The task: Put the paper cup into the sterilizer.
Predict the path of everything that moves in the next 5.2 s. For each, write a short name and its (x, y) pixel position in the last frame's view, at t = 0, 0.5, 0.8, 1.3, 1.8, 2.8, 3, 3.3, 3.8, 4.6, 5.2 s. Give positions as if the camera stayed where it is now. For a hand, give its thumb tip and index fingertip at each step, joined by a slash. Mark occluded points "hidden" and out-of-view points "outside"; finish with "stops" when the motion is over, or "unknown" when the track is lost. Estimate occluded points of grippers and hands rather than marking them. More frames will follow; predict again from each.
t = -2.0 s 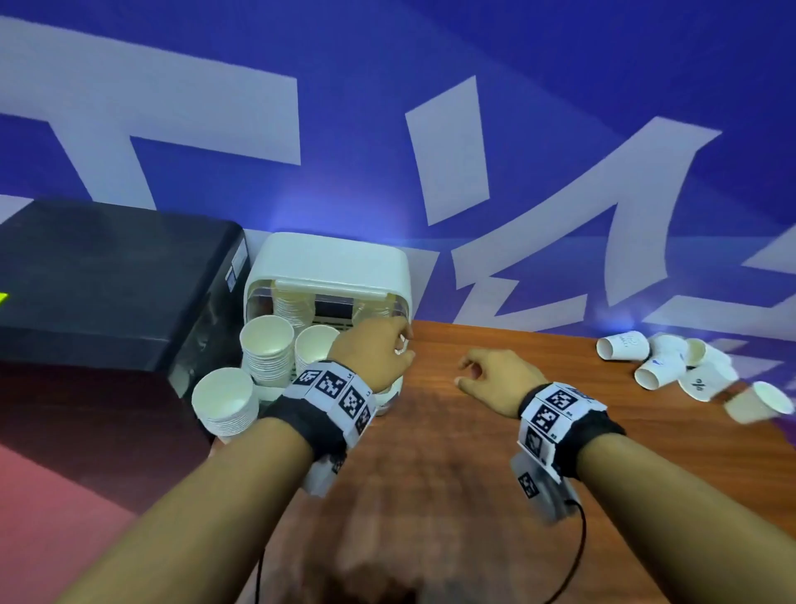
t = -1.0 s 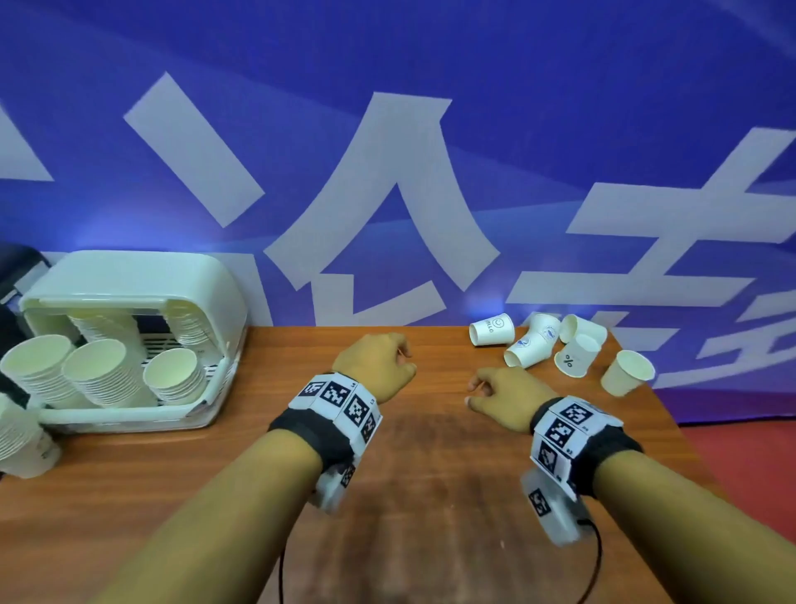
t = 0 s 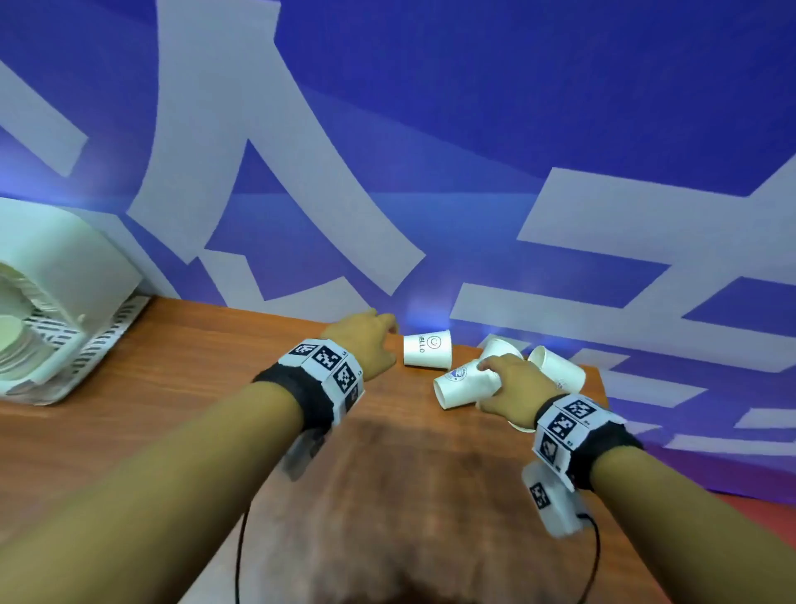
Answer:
white paper cup with smiley print: (428, 350) (437, 349) (439, 354) (411, 348) (344, 320) (54, 364) (23, 374) outside outside outside hidden
white paper cup with blue logo: (465, 386) (459, 385) (458, 388) (456, 387) (419, 361) (131, 435) (107, 426) (83, 407) outside (12, 349) outside
left hand: (393, 352)/(395, 330) (432, 359)/(434, 328) (439, 367)/(438, 334) (418, 364)/(408, 325) (353, 353)/(327, 291) (4, 399)/(33, 306) outside outside outside outside outside
right hand: (478, 405)/(476, 365) (476, 391)/(458, 354) (471, 383)/(456, 353) (466, 395)/(454, 357) (419, 392)/(434, 340) (72, 397)/(153, 368) (49, 376)/(133, 359) (32, 366)/(110, 336) outside/(2, 296) outside/(46, 296) outside

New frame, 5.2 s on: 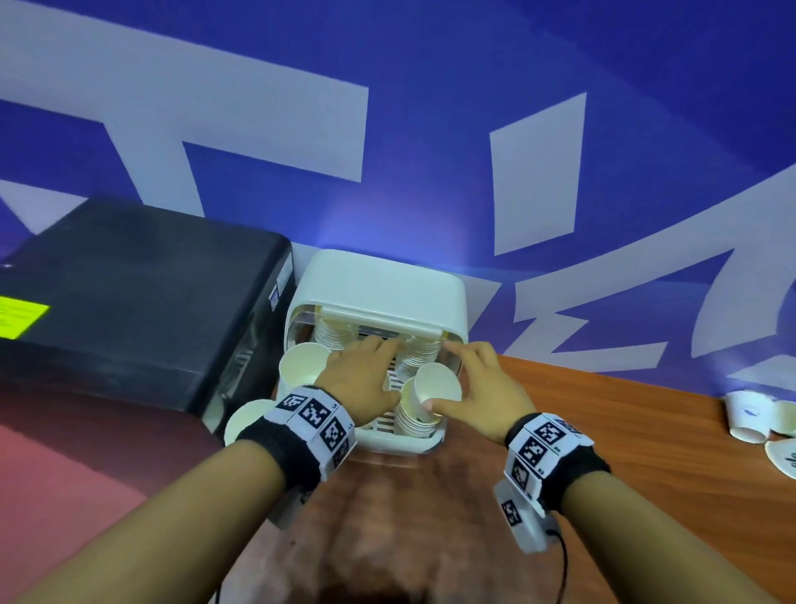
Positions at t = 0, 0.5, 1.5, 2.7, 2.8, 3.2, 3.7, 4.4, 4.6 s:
white paper cup with percent sign: (784, 457) (784, 457) (784, 457) (784, 457) (784, 457) (784, 457) (795, 452) outside outside
left hand: (401, 388)/(402, 335) (417, 391)/(417, 352) outside outside outside outside outside outside outside
right hand: (425, 403)/(443, 342) (479, 421)/(482, 391) outside outside outside outside outside outside outside

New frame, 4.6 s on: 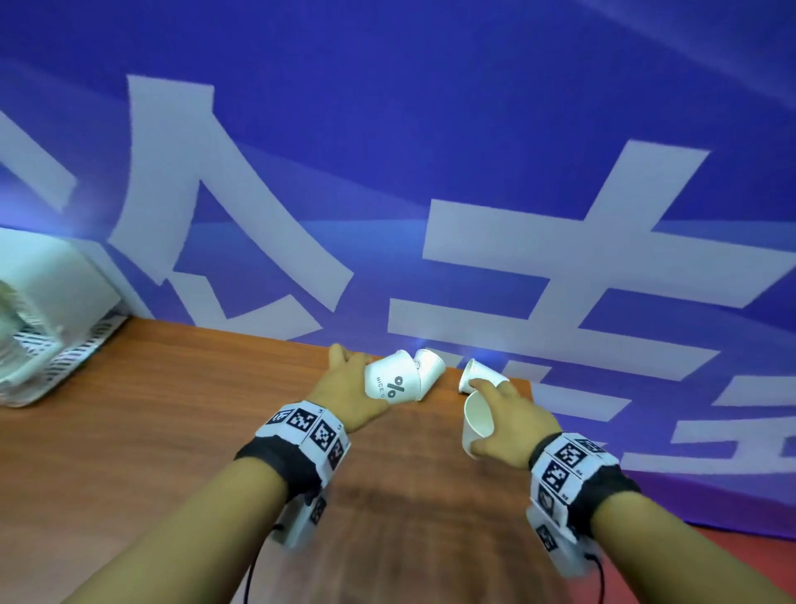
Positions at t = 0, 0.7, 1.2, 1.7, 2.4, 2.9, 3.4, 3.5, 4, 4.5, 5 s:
white paper cup with percent sign: (393, 379) (209, 384) (104, 391) (8, 332) outside outside outside outside outside hidden hidden
plain white paper cup: (478, 423) (304, 420) (203, 407) (93, 356) (0, 347) (20, 348) outside outside outside outside hidden
left hand: (388, 404)/(375, 365) (170, 414)/(196, 355) (60, 438)/(93, 355) outside outside outside outside outside outside outside outside
right hand: (467, 445)/(468, 380) (277, 446)/(308, 369) (176, 431)/(210, 355) (63, 376)/(113, 307) outside/(28, 309) outside/(49, 310) outside/(18, 293) outside outside outside outside

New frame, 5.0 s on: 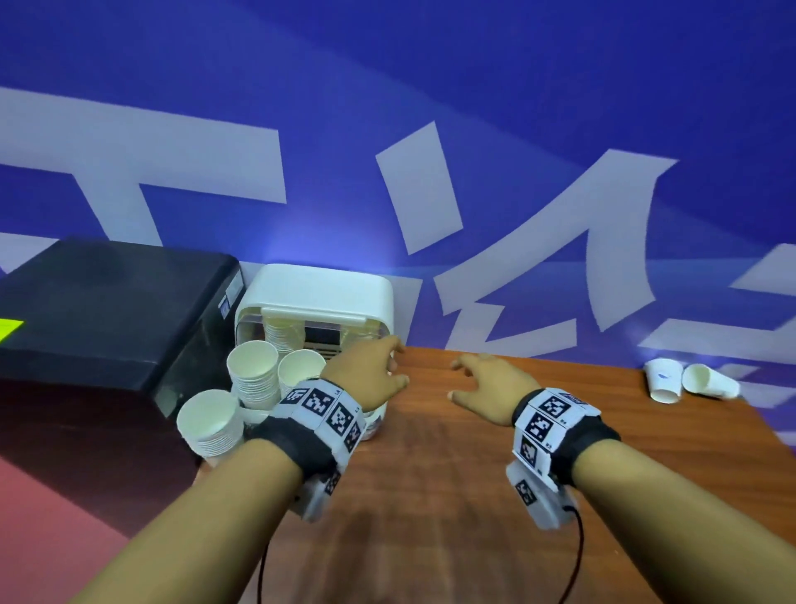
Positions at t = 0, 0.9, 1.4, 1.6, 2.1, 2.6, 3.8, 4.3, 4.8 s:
white paper cup with blue logo: (664, 380) (664, 380) (664, 380) (664, 380) (668, 379) (643, 382) (638, 383) (555, 443) (472, 399)
white paper cup with blue logo: (710, 382) (710, 382) (710, 382) (710, 382) (700, 383) (681, 397) (686, 406) (623, 449) (568, 406)
left hand: (407, 376)/(407, 351) (662, 422)/(644, 400) (699, 397)/(680, 379) (742, 396)/(709, 372) (714, 367)/(671, 352) (686, 382)/(647, 367) (695, 409)/(654, 358) (603, 481)/(568, 416) (511, 436)/(473, 372)
right hand: (446, 392)/(449, 363) (704, 466)/(689, 441) (751, 431)/(735, 412) (779, 425)/(760, 405) (745, 395)/(732, 367) (712, 397)/(702, 367) (742, 429)/(737, 397) (687, 468)/(681, 443) (597, 427)/(608, 405)

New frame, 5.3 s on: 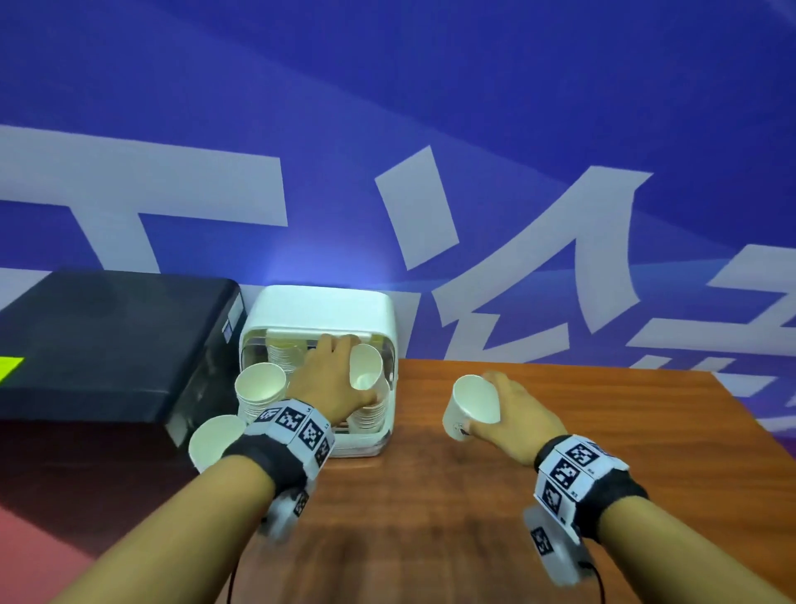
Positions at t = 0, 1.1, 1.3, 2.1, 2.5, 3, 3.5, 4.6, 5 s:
white paper cup with blue logo: (470, 407) (367, 365) (363, 366) (364, 385) hidden hidden hidden hidden hidden
stack of white paper cups: (216, 445) (216, 445) (216, 445) (216, 445) (216, 445) (216, 445) (227, 450) (302, 432) (340, 398)
stack of white paper cups: (311, 401) (311, 401) (311, 401) (317, 395) (324, 394) (331, 375) (321, 366) stops
stack of white paper cups: (368, 410) (368, 410) (368, 410) (366, 398) (367, 398) (365, 388) (370, 378) stops
left hand: (382, 393)/(356, 340) (295, 414)/(275, 354) (281, 420)/(260, 362) (319, 417)/(312, 358) (321, 412)/(324, 362) (334, 388)/(327, 341) (246, 435)/(239, 393) (297, 440)/(300, 392) (342, 410)/(343, 363)
right hand: (463, 424)/(479, 382) (362, 386)/(371, 336) (361, 383)/(371, 336) (366, 407)/(376, 355) (360, 418)/(371, 366) (361, 404)/(372, 357) (311, 430)/(314, 418) (283, 458)/(282, 414) (333, 419)/(329, 379)

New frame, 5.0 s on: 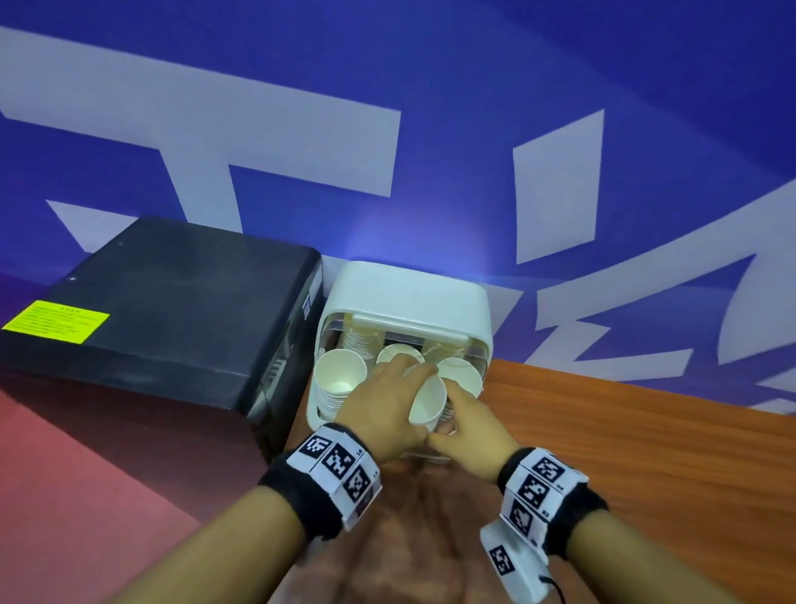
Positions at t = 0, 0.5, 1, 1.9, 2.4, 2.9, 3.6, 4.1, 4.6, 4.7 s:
stack of white paper cups: (424, 403) (417, 407) (408, 401) stops
left hand: (436, 427)/(437, 370) (423, 424)/(431, 372) (403, 382)/(405, 342) (399, 374)/(394, 347) (406, 377)/(398, 339) (353, 390)/(377, 351) (381, 374)/(387, 355) (391, 351)/(394, 331) (403, 423)/(401, 404) (405, 420)/(405, 403)
right hand: (422, 434)/(419, 384) (442, 419)/(439, 379) (423, 402)/(421, 359) (402, 386)/(407, 350) (411, 390)/(412, 345) (450, 404)/(442, 386) (442, 401)/(441, 397) (442, 401)/(441, 395) (448, 406)/(442, 391) (456, 411)/(448, 399)

